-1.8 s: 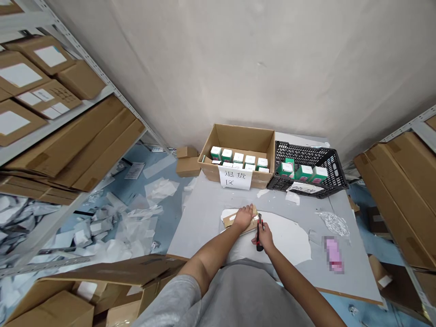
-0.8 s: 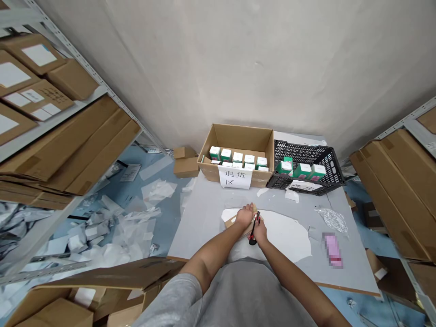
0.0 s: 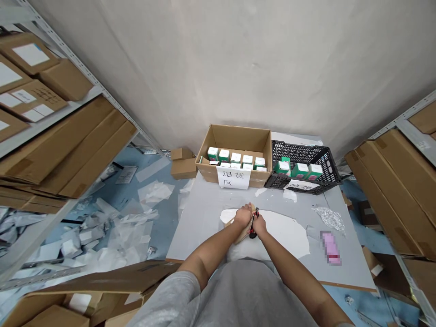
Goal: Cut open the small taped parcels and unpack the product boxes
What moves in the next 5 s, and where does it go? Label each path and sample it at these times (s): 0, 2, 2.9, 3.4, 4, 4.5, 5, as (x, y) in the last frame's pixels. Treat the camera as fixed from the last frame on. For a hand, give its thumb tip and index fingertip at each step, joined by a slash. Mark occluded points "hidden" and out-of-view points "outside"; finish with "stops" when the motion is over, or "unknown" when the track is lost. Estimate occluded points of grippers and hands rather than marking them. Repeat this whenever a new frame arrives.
red and black utility knife: (254, 223) (268, 215) (266, 217) (265, 215) (267, 229) stops
left hand: (253, 211)/(250, 204) (255, 222)/(255, 208) (258, 234)/(256, 220) (261, 226)/(257, 220) (259, 226)/(258, 222) stops
right hand: (254, 215)/(252, 216) (260, 215)/(265, 216) (255, 216)/(262, 215) (258, 212)/(263, 213) (267, 227)/(265, 223) stops

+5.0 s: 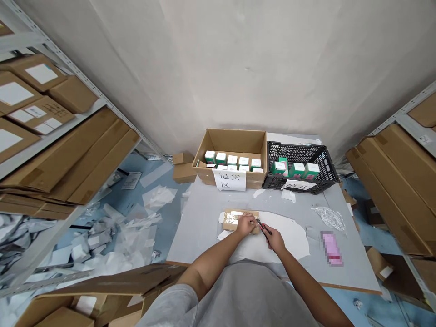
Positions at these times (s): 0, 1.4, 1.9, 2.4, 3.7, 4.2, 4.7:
small taped cardboard parcel: (240, 222) (239, 221) (241, 222) (242, 224) (246, 218) (246, 209) (244, 209)
red and black utility knife: (265, 232) (266, 241) (265, 231) (265, 221) (268, 219) (265, 212) (264, 213)
left hand: (257, 224)/(256, 225) (255, 224)/(253, 220) (236, 233)/(227, 211) (234, 223)/(229, 211) (237, 218)/(231, 215) (237, 207)/(230, 202) (233, 203)/(233, 205)
right hand: (264, 229)/(262, 225) (260, 236)/(260, 236) unknown

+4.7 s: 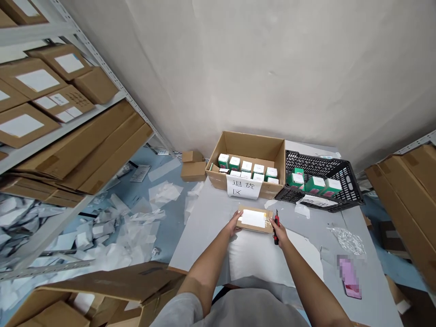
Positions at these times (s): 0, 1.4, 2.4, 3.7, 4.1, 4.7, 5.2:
small taped cardboard parcel: (254, 220) (260, 236) (258, 236) stops
red and black utility knife: (277, 227) (256, 239) (271, 238) (282, 240) (280, 242) (276, 256) (273, 256)
left hand: (243, 212)/(242, 213) (249, 239)/(242, 226) (248, 237)/(241, 226) (271, 238)/(271, 225) (272, 239)/(274, 227) (272, 234)/(274, 226) (269, 234)/(274, 226)
right hand: (270, 218)/(270, 221) (255, 241)/(250, 232) (276, 242)/(266, 235) (272, 239)/(277, 234) (271, 238)/(275, 237) (275, 244)/(271, 249) (275, 246)/(271, 246)

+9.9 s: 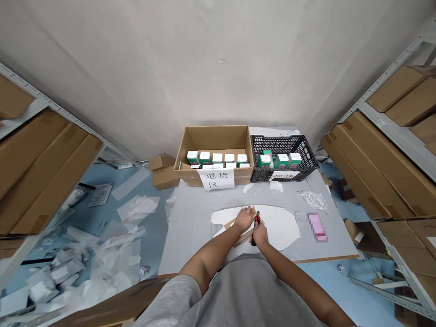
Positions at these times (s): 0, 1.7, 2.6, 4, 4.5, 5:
small taped cardboard parcel: (240, 227) (245, 227) (244, 220) stops
red and black utility knife: (255, 228) hidden (264, 215) (268, 225) stops
left hand: (254, 215)/(254, 208) (255, 225)/(251, 210) (255, 232)/(252, 219) (258, 223)/(257, 220) stops

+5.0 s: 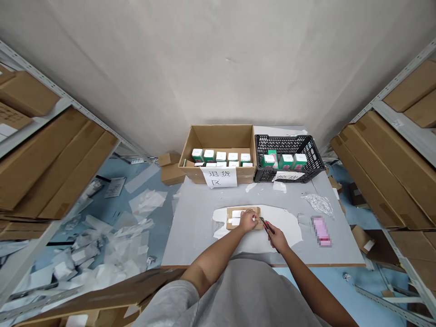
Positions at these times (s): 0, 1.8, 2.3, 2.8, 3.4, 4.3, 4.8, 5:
small taped cardboard parcel: (244, 218) (244, 222) (241, 222) (235, 217) stops
red and black utility knife: (268, 229) (253, 209) (260, 210) (258, 216) (250, 226) (248, 223) (254, 203) (256, 204)
right hand: (266, 228)/(265, 222) (250, 220)/(252, 211) (253, 211)/(257, 207) (249, 214)/(255, 213) (250, 215)/(247, 219) (248, 211)/(246, 216) (248, 208)/(253, 204) (248, 207)/(253, 205)

